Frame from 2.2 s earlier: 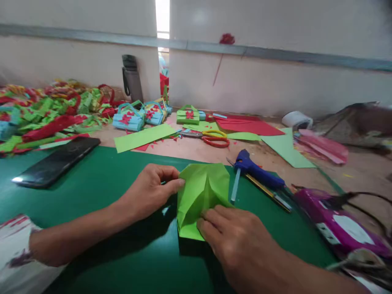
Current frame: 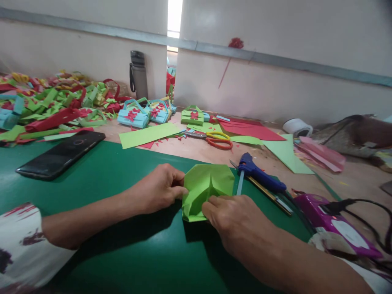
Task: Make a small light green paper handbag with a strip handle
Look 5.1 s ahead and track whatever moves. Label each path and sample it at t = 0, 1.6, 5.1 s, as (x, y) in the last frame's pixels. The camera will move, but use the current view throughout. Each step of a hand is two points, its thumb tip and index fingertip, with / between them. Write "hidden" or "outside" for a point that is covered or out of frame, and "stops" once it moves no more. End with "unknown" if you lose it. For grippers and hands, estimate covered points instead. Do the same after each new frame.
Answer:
folded light green paper handbag: (207, 190) (207, 188) (217, 192)
left hand: (187, 190)/(184, 199) (201, 211)/(202, 226) (216, 217)/(209, 232)
right hand: (218, 219)/(213, 227) (234, 213)/(230, 219) (254, 230)/(249, 234)

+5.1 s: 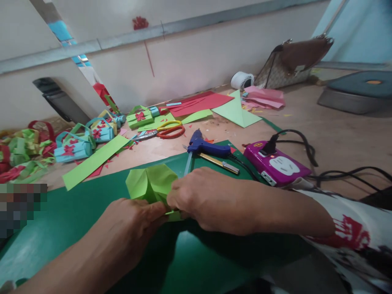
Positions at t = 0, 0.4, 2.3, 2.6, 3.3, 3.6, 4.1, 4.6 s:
folded light green paper handbag: (154, 190) (154, 192) (150, 197) (148, 196) (143, 193) (148, 199) (151, 203) (151, 197)
left hand: (159, 215)/(161, 231) (171, 231)/(170, 225) (156, 222)/(156, 240) (154, 221)/(153, 234) (144, 226)/(146, 234) (126, 236)/(132, 232) (119, 234)/(131, 238) (127, 225)/(132, 236)
right hand: (193, 209)/(186, 217) (178, 211)/(171, 220) (180, 207)/(189, 218) (181, 211)/(187, 218) (171, 210)/(182, 215) (178, 206)/(189, 216) (175, 215)/(187, 222) (177, 209)/(186, 215)

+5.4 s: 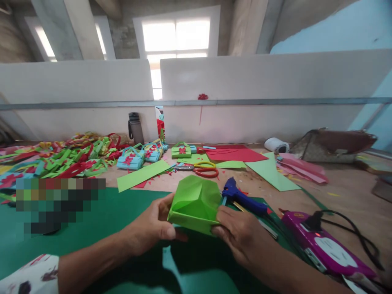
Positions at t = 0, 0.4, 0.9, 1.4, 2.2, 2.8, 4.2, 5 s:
folded light green paper handbag: (195, 205) (194, 208) (193, 207) (195, 210) (197, 210) (196, 214) (197, 208) (197, 218)
left hand: (180, 234)/(195, 195) (186, 218)/(190, 201) (186, 213)/(187, 204) (188, 215)/(189, 206) (188, 216)/(194, 209) (187, 210)/(191, 209) (189, 214)/(198, 216) (183, 204)/(187, 216)
right hand: (216, 225)/(217, 237) (213, 225)/(216, 235) (212, 220)/(214, 185) (212, 219)/(208, 215) (207, 215)/(202, 206) (207, 218)/(201, 214) (213, 206)/(202, 208) (209, 207)/(202, 199)

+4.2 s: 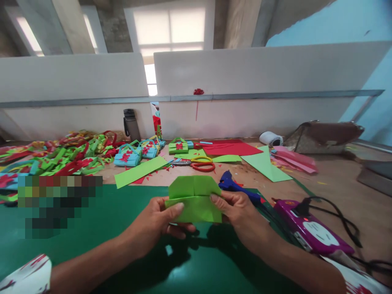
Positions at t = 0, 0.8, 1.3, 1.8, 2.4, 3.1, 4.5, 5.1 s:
folded light green paper handbag: (194, 199) (193, 209) (197, 207) (199, 226) (202, 235) (202, 219) (197, 239) (183, 233)
left hand: (186, 205)/(195, 207) (180, 196)/(184, 207) (178, 212)/(191, 205) (170, 239)/(180, 238) (175, 211)/(177, 181) (179, 222)/(190, 209) (161, 216)/(175, 208) (174, 214)/(185, 200)
right hand: (208, 196)/(198, 199) (205, 198)/(199, 190) (209, 206)/(208, 198) (229, 221)/(221, 228) (219, 212)/(225, 222) (208, 213)/(217, 216) (227, 208)/(226, 197) (222, 218)/(219, 208)

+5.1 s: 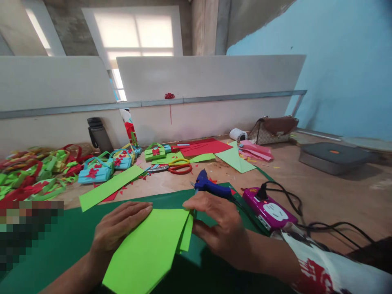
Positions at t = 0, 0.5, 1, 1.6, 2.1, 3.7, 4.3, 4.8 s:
folded light green paper handbag: (151, 246) (161, 188) (158, 186) (164, 202) (165, 222) (168, 276) (169, 276) (169, 266)
left hand: (143, 226)/(154, 208) (147, 212)/(148, 212) (144, 210)/(147, 214) (150, 211)/(156, 216) (151, 219)/(159, 221) (147, 256)/(160, 265) (144, 258)/(157, 266) (142, 253)/(154, 253)
right hand: (188, 220)/(184, 210) (183, 206)/(182, 208) (180, 198)/(183, 209) (179, 201)/(185, 210) (178, 213)/(184, 220) (186, 260)/(182, 266) (184, 258)/(178, 260) unknown

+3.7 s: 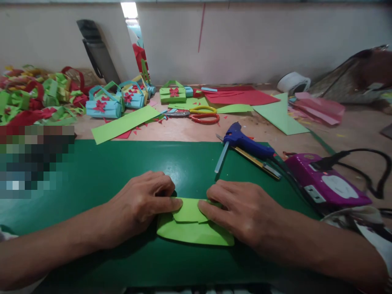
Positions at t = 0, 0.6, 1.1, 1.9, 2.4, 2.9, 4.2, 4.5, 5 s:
folded light green paper handbag: (194, 221) (194, 222) (193, 213) (191, 213) (191, 214) (190, 214) (194, 218) (194, 217) (198, 217)
left hand: (171, 200)/(183, 209) (167, 201)/(180, 209) (164, 196)/(176, 197) (166, 200)/(177, 203) (166, 201)/(177, 203) (160, 196)/(173, 202) (183, 246)/(198, 233) (199, 252)/(201, 229) (215, 281)/(207, 208)

